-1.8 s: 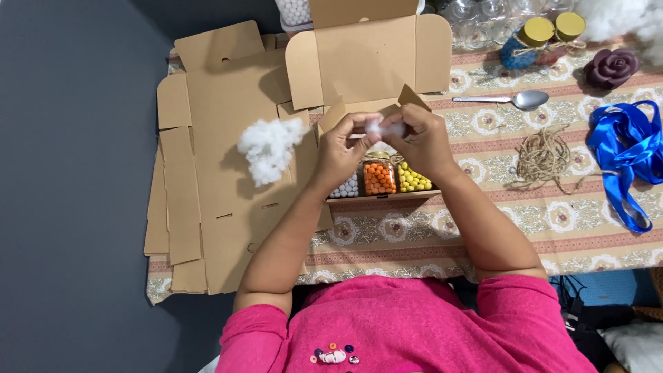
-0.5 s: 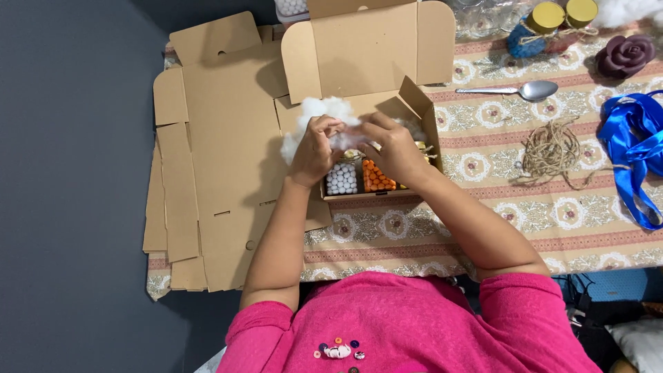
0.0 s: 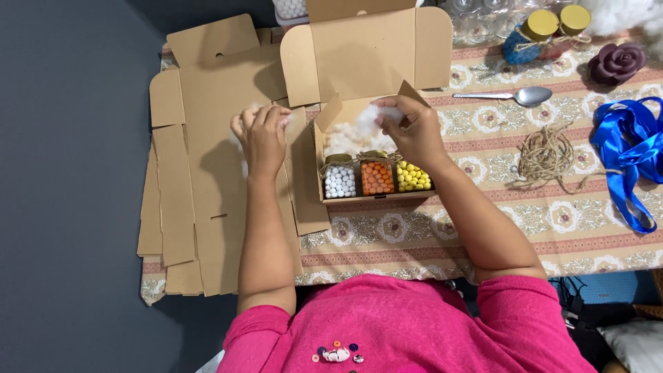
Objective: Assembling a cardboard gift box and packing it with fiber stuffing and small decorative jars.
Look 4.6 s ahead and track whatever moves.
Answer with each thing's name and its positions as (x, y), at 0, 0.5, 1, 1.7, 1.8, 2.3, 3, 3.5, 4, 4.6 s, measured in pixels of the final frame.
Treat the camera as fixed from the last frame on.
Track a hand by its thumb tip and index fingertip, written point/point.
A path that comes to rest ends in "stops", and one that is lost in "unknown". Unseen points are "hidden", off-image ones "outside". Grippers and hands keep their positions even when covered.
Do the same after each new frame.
large clump of white fiber stuffing: (255, 140) (234, 132) stops
small tuft of white fiber stuffing: (381, 117) (353, 132) (355, 137) (362, 131) (364, 128) (386, 109) (350, 141) (379, 120) (357, 139) (353, 136)
small tuft of white fiber stuffing: hidden hidden hidden hidden hidden hidden hidden (301, 142) (272, 130) (272, 130)
left hand: (289, 120)/(289, 112) (358, 142)/(348, 120) (362, 148)/(346, 120) (353, 142)/(345, 133) (352, 142)/(345, 134) (329, 127)/(322, 125) (343, 138)/(333, 130) (302, 136)/(300, 123) (359, 149)/(350, 123) (349, 137)/(344, 136)
right hand: (376, 122)/(375, 107) (355, 131)/(361, 129) (353, 147)/(352, 118) (362, 131)/(367, 131) (365, 126)/(369, 128) (386, 106)/(387, 107) (354, 147)/(356, 140) (371, 123)/(368, 107) (360, 141)/(363, 133) (359, 140)/(352, 134)

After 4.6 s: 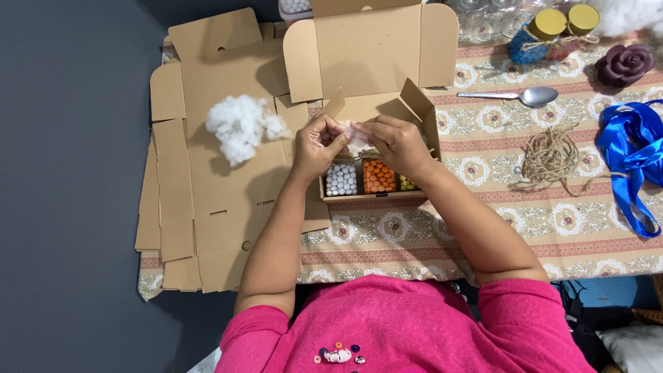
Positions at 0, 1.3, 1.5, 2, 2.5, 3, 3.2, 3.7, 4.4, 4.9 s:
small tuft of white fiber stuffing: (355, 134) (354, 139) (357, 133) (358, 139) (344, 172) (322, 182) stops
left hand: (352, 135)/(346, 133) (362, 148)/(358, 133) (351, 135)/(348, 130) (354, 140)/(349, 140) (302, 109)/(312, 108) (301, 105)/(310, 106) (304, 106)/(312, 107) (304, 106)/(312, 107) (295, 104)/(303, 106) (260, 104)/(260, 95)
right hand: (362, 138)/(354, 132) (362, 134)/(363, 129) (357, 144)/(357, 123) (363, 130)/(364, 132) (357, 159)/(351, 163) (328, 174)/(322, 169) (329, 177)/(323, 173) (329, 190)/(329, 181) (329, 191)/(327, 176) (330, 184)/(328, 182)

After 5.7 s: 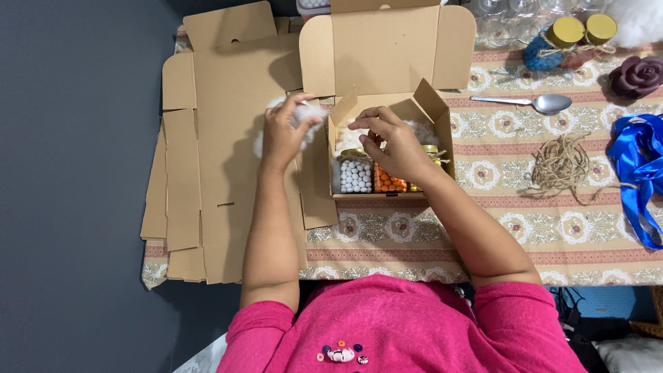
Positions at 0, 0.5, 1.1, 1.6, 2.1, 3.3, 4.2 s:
small tuft of white fiber stuffing: (308, 113) (354, 134) (365, 131) (362, 127) (366, 132) (371, 176) (373, 179)
left hand: (321, 118)/(312, 98) (368, 151)/(334, 84) (357, 127)/(356, 121) (366, 132)/(361, 121) (365, 134)/(364, 131) (357, 173)/(371, 143) (374, 169)/(375, 131)
right hand: (365, 140)/(352, 127) (358, 142)/(346, 125) (372, 128)/(367, 122) (374, 121)/(373, 116) (372, 122)/(370, 120) (378, 173)/(372, 159) (377, 189)/(377, 175)

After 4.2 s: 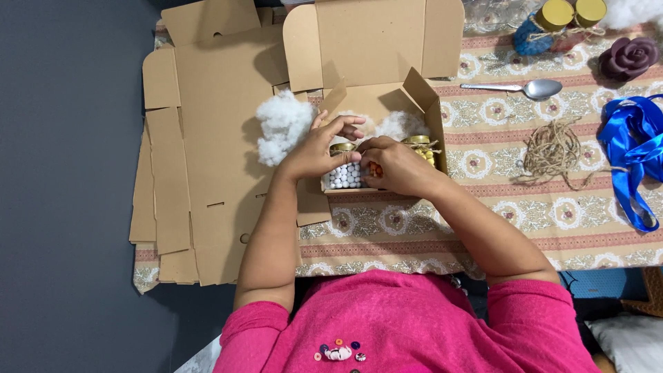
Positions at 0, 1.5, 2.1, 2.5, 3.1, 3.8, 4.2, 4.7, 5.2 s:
large clump of white fiber stuffing: (283, 125) (296, 118) (317, 140) (276, 114) (274, 124) stops
small wisp of white fiber stuffing: hidden (334, 116) (362, 127) (394, 98) (353, 120) stops
left hand: (363, 162)/(363, 123) (301, 118)/(293, 110) (330, 135)/(321, 133) (279, 118)/(265, 81) (357, 131)/(347, 97) (353, 118)/(340, 99) (353, 120)/(346, 110) (352, 121)/(344, 120) (350, 120)/(342, 118)
right hand: (368, 182)/(367, 168) (355, 136)/(345, 127) (353, 132)/(349, 125) (380, 102)/(380, 96) (361, 120)/(353, 100) (347, 139)/(345, 109) (353, 129)/(353, 117) (363, 119)/(359, 114) (365, 114)/(351, 96)

